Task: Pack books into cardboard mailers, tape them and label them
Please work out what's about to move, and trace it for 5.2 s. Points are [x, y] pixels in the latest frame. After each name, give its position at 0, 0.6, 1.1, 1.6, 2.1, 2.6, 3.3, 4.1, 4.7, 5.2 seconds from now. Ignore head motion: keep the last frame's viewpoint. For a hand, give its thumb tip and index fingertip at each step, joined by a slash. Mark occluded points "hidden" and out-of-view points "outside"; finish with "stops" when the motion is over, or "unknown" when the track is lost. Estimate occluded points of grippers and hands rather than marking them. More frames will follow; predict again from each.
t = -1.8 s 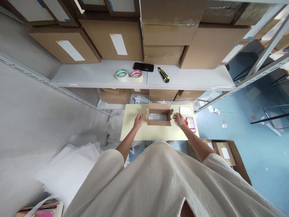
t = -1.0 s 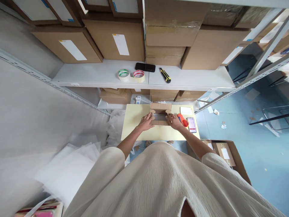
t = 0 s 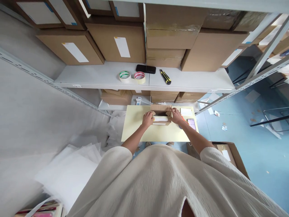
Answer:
orange and blue tape dispenser: [185, 122] [185, 122] [185, 122] [187, 119] [187, 119] [180, 118] [167, 114] [159, 115] [151, 115] [150, 115]
left hand: [153, 118]/[154, 113] [153, 118]/[154, 110] [155, 122]/[159, 115] [157, 121]/[158, 115] [156, 121]/[158, 115] [157, 121]/[158, 116] [161, 109]/[160, 105] [145, 114]/[140, 111] [147, 115]/[143, 113] [150, 117]/[148, 115]
right hand: [170, 117]/[169, 108] [169, 118]/[168, 105] [172, 120]/[170, 115] [180, 125]/[180, 124] [182, 123]/[182, 122] unknown

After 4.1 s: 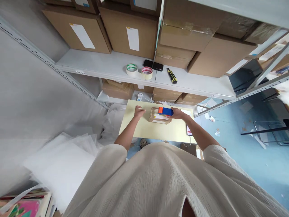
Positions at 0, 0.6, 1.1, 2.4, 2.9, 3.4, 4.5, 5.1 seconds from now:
orange and blue tape dispenser: [166, 112] [164, 111] [164, 112] [164, 112] [185, 115] [182, 118] [183, 115] [182, 119]
left hand: [146, 110]/[141, 107] [147, 112]/[143, 109] [150, 114]/[148, 112] [156, 118]/[155, 109] stops
right hand: [168, 118]/[170, 113] [168, 117]/[169, 112] [169, 117]/[169, 112] [170, 118]/[169, 113] [192, 120]/[190, 115] [189, 122]/[186, 118] [177, 123]/[175, 117] unknown

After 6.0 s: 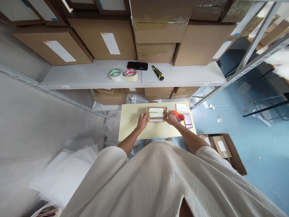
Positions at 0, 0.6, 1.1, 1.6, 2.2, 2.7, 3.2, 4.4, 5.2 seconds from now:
small cardboard mailer box: [156, 114] [151, 115] [151, 115] [150, 115] [150, 116] [150, 116] [150, 116] [152, 118] [150, 118]
orange and blue tape dispenser: [178, 116] [178, 116] [176, 116] [175, 115] [172, 115] [169, 120] [172, 127] [164, 128] [166, 127]
left hand: [148, 118]/[148, 112] [149, 124]/[151, 117] [151, 127]/[151, 116] [150, 122]/[150, 116] [164, 108]/[163, 109] [164, 114]/[162, 109] [162, 110]/[164, 105] [160, 113]/[161, 111] [160, 120]/[158, 117]
right hand: [163, 118]/[164, 111] [163, 118]/[164, 113] [177, 120]/[177, 117] [177, 117]/[176, 117] [172, 119]/[174, 117] [167, 125]/[173, 122] [171, 132]/[174, 131] [163, 132]/[166, 132] [166, 131]/[168, 131]

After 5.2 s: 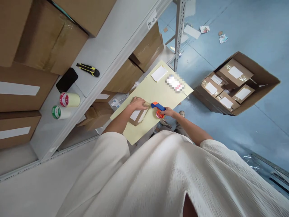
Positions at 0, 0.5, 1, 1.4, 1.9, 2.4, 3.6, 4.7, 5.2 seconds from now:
small cardboard mailer box: [139, 113] [142, 112] [142, 109] [142, 103] [137, 101] stops
orange and blue tape dispenser: [158, 109] [158, 105] [158, 103] [163, 107] [163, 105] [163, 105] [160, 105] hidden [160, 109]
left hand: [147, 108]/[146, 105] [148, 103]/[146, 94] [149, 106]/[147, 96] [141, 94]/[133, 89] [150, 103]/[148, 95] [148, 100]/[143, 93] [145, 92]/[139, 88] [151, 96]/[145, 89] [149, 96]/[145, 89]
right hand: [160, 114]/[162, 112] [158, 109]/[161, 108] [158, 106]/[161, 105] [164, 111]/[167, 110] [164, 110]/[166, 108] [165, 109]/[168, 109] [161, 110]/[164, 110] unknown

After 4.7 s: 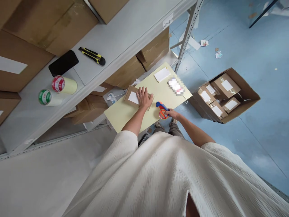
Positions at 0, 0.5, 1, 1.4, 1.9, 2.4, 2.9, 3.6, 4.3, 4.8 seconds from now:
small cardboard mailer box: [137, 98] [138, 99] [138, 99] [137, 106] [138, 109] [141, 110] [143, 110] [138, 104] [136, 105] [134, 106]
orange and blue tape dispenser: hidden [159, 109] [158, 110] [166, 104] [151, 81] [128, 36] [123, 29] stops
left hand: [152, 96]/[147, 88] [150, 95]/[147, 88] [149, 96]/[146, 88] [143, 98]/[141, 95] [139, 114]/[135, 107] [144, 114]/[138, 108] [143, 113]/[137, 108] [130, 110]/[123, 106] [132, 114]/[129, 107] [151, 97]/[153, 91]

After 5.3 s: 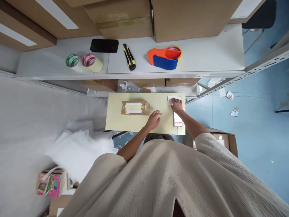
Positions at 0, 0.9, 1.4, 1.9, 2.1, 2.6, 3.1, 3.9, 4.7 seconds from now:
white shipping label: [174, 99] [172, 99] [172, 101] [166, 99] [164, 98] [162, 99] [159, 97] [133, 103] [99, 116]
left hand: [158, 118]/[162, 115] [160, 119]/[164, 116] [167, 105]/[169, 102] [164, 92]/[164, 96] [158, 94]/[160, 96] [157, 96]/[157, 97] [156, 94]/[155, 94] [129, 105]/[132, 103] [103, 115]/[107, 112]
right hand: [170, 105]/[170, 100] [174, 101]/[173, 101] [176, 100]/[173, 98] [166, 100]/[166, 94] [170, 102]/[169, 96] [168, 104]/[168, 95] [168, 104]/[168, 97] [143, 104]/[146, 106] [94, 118]/[104, 116]

